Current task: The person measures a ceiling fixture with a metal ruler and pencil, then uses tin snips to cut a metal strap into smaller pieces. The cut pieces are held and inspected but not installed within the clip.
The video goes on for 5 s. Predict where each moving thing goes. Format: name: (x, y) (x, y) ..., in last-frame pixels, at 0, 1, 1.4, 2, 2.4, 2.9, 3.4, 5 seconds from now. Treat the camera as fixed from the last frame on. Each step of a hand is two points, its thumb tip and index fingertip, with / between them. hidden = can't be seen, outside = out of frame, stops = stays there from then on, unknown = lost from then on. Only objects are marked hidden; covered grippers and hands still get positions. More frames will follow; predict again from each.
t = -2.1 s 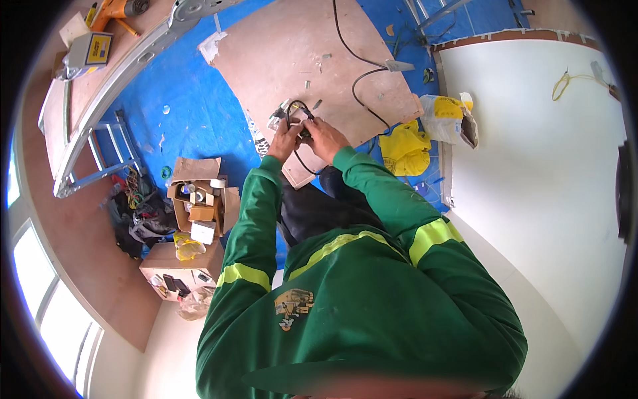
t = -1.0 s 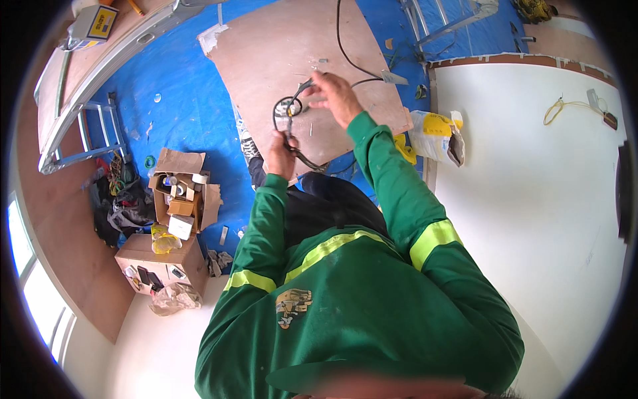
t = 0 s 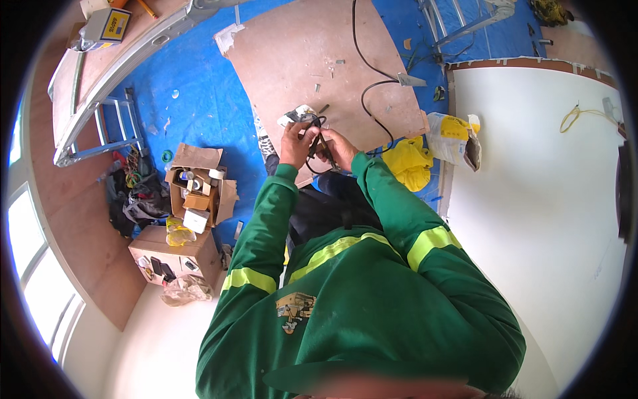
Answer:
white extension socket with black cable: (298, 116) (320, 116) (319, 132) (324, 131) (323, 127) (327, 119) (329, 125) (334, 130)
black drill power cord with plug: (316, 124) (333, 135) (332, 133) (336, 117) (336, 118) (352, 110) (341, 114) (344, 131)
left hand: (316, 130)/(310, 128) (316, 114)/(315, 107) (318, 122)/(317, 125) (316, 127)/(315, 121) (314, 127)/(311, 122) (331, 131)/(325, 128) (323, 124)/(318, 119) (333, 136)/(330, 133)
right hand: (323, 129)/(314, 142) (330, 153)/(327, 119) (329, 142)/(338, 125) (331, 121)/(330, 122) (333, 125)/(336, 123) (346, 113)/(346, 110) (340, 119)/(342, 112) (342, 122)/(343, 123)

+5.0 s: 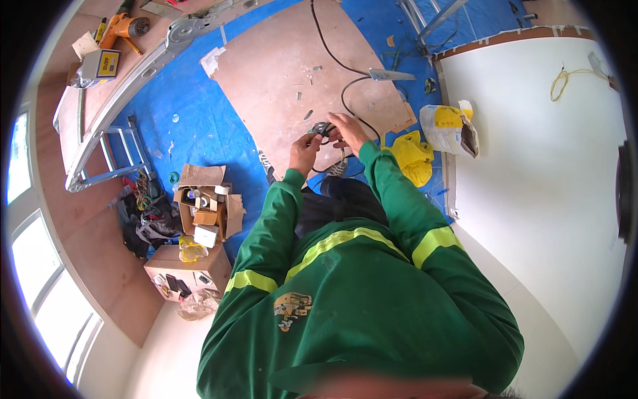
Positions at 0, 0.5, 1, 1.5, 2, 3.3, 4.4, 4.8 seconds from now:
white extension socket with black cable: (321, 130) (316, 127) (318, 128) (317, 127) (319, 132) (322, 156) (329, 145) (322, 144)
black drill power cord with plug: (330, 130) (331, 116) (331, 122) (330, 147) (332, 149) (340, 157) (344, 159) (345, 147)
left hand: (320, 136)/(319, 134) (324, 139)/(320, 133) (330, 157)/(316, 138) (321, 149)/(316, 144) (320, 149)/(319, 147) (319, 143)/(315, 142) (320, 118)/(315, 117) (324, 118)/(320, 116)
right hand: (327, 121)/(329, 122) (325, 106)/(338, 111) (329, 111)/(337, 121) (330, 130)/(332, 125) (327, 155)/(323, 159) (324, 165)/(333, 162) (339, 159)/(341, 152) (343, 150)/(345, 143)

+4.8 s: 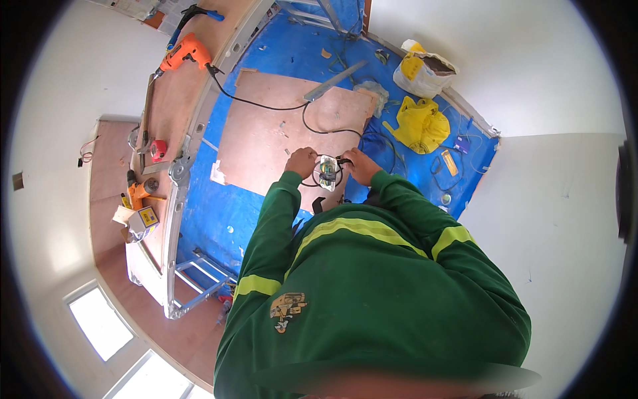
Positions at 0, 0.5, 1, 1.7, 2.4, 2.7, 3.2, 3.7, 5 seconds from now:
white extension socket with black cable: (328, 173) (335, 174) (320, 164) (334, 160) (326, 158) (295, 185) (288, 186) (293, 174) (272, 173)
black drill power cord with plug: (345, 162) (354, 171) (334, 161) (338, 171) (336, 169) (340, 168) (333, 174) (332, 174) (298, 190)
left hand: (314, 155)/(313, 156) (286, 174)/(286, 173) (272, 218)/(268, 212) (301, 171)/(302, 167) (309, 184)/(317, 185) (316, 187)/(323, 191) (301, 188)/(311, 196) (307, 184)/(315, 193) (288, 177)/(295, 187)
right hand: (345, 165)/(342, 159) (350, 165)/(351, 173) (329, 167)/(331, 167) (353, 185)/(357, 170) (335, 178)/(339, 177) (323, 197)/(322, 193) (392, 245)/(393, 242) (389, 266)/(391, 265) (244, 168)/(244, 155)

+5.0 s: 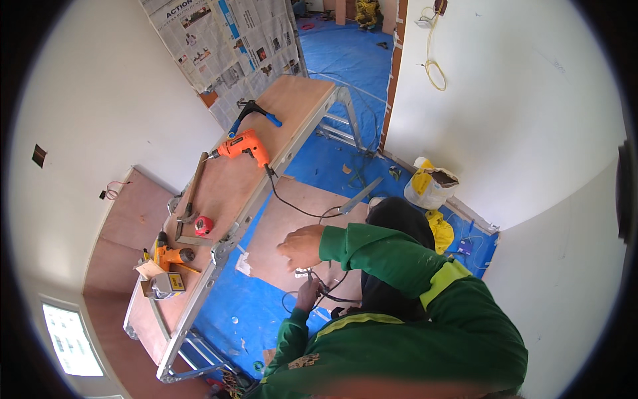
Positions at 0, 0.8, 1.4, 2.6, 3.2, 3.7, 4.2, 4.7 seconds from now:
white extension socket with black cable: (302, 272) (315, 262) (298, 268) (303, 269) (281, 244) (284, 261) (287, 273) (289, 279)
black drill power cord with plug: (324, 290) (327, 285) (327, 292) (318, 285) (300, 251) (309, 265) (311, 259) (321, 227)
left hand: (316, 278)/(321, 288) (325, 273)/(328, 283) (308, 278)/(311, 284) (313, 273)/(316, 281) (302, 259)/(305, 266) (294, 269)/(305, 268) (301, 277)/(309, 280) (306, 277)/(310, 280)
right hand: (292, 262)/(292, 252) (294, 247)/(296, 232) (305, 252)/(308, 237) (298, 255)/(298, 244) (320, 250)/(326, 243) (312, 270)/(314, 269) (308, 279)/(314, 282) (314, 236)/(314, 240)

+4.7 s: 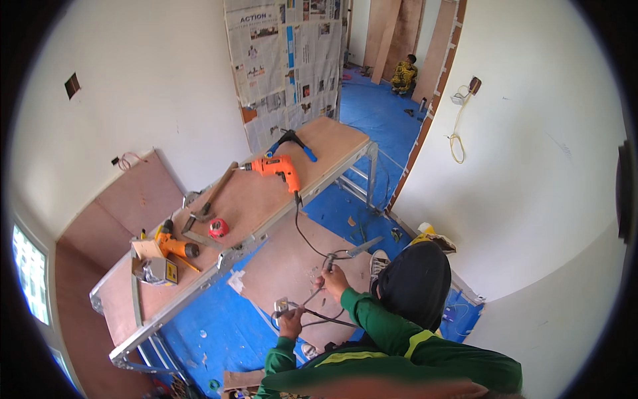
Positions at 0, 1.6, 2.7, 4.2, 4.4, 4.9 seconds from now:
white extension socket with black cable: (282, 306) (284, 304) (283, 303) (294, 312) stops
black drill power cord with plug: (328, 263) (313, 303) (293, 313) (301, 315) (302, 319) (312, 321)
left hand: (301, 307)/(302, 312) (294, 304)/(299, 309) (284, 318)/(281, 310) (289, 312)/(300, 315) (291, 316)/(302, 319) (308, 324)/(309, 321)
right hand: (319, 270)/(318, 274) (315, 311)/(317, 306) (298, 309)/(299, 312) (305, 313)/(304, 319) (307, 321)/(307, 323) (311, 323)/(308, 319)

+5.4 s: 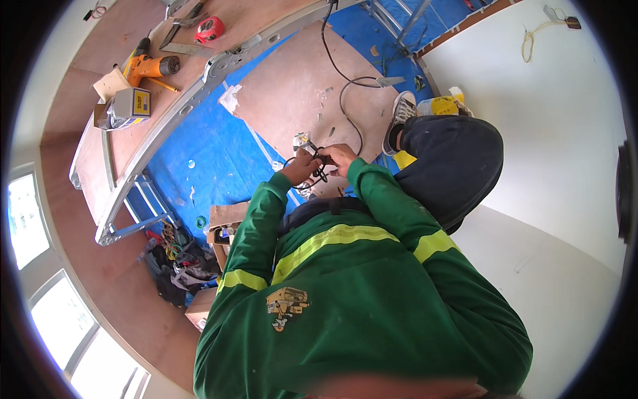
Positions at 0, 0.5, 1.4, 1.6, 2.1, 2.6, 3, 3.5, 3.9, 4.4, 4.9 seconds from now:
white extension socket with black cable: (302, 142) (294, 155) (302, 149) (298, 149) (311, 139) (309, 145) (310, 152) (319, 154) (319, 160) (309, 178) (305, 177)
black drill power cord with plug: (323, 158) (321, 151) (336, 148) (331, 152) (327, 159) (342, 144) (352, 117) (341, 139) (343, 153) (312, 165) (318, 182)
left hand: (320, 165)/(318, 164) (322, 158)/(325, 159) (325, 145)/(329, 145) (319, 145)/(329, 146) (325, 136)/(331, 148) (329, 150)/(336, 153) (331, 155)/(338, 154) (318, 159)/(326, 157) (314, 165)/(315, 166) (300, 171)/(281, 166) (298, 187)/(292, 186)
right hand: (318, 150)/(319, 152) (321, 147)/(322, 145) (333, 155)/(327, 145) (334, 155)/(327, 145) (332, 162)/(331, 153) (339, 152)/(339, 146) (348, 125)/(345, 113) (334, 135)/(335, 140) (337, 151)/(335, 153) (310, 165)/(307, 167) (313, 182)/(321, 182)

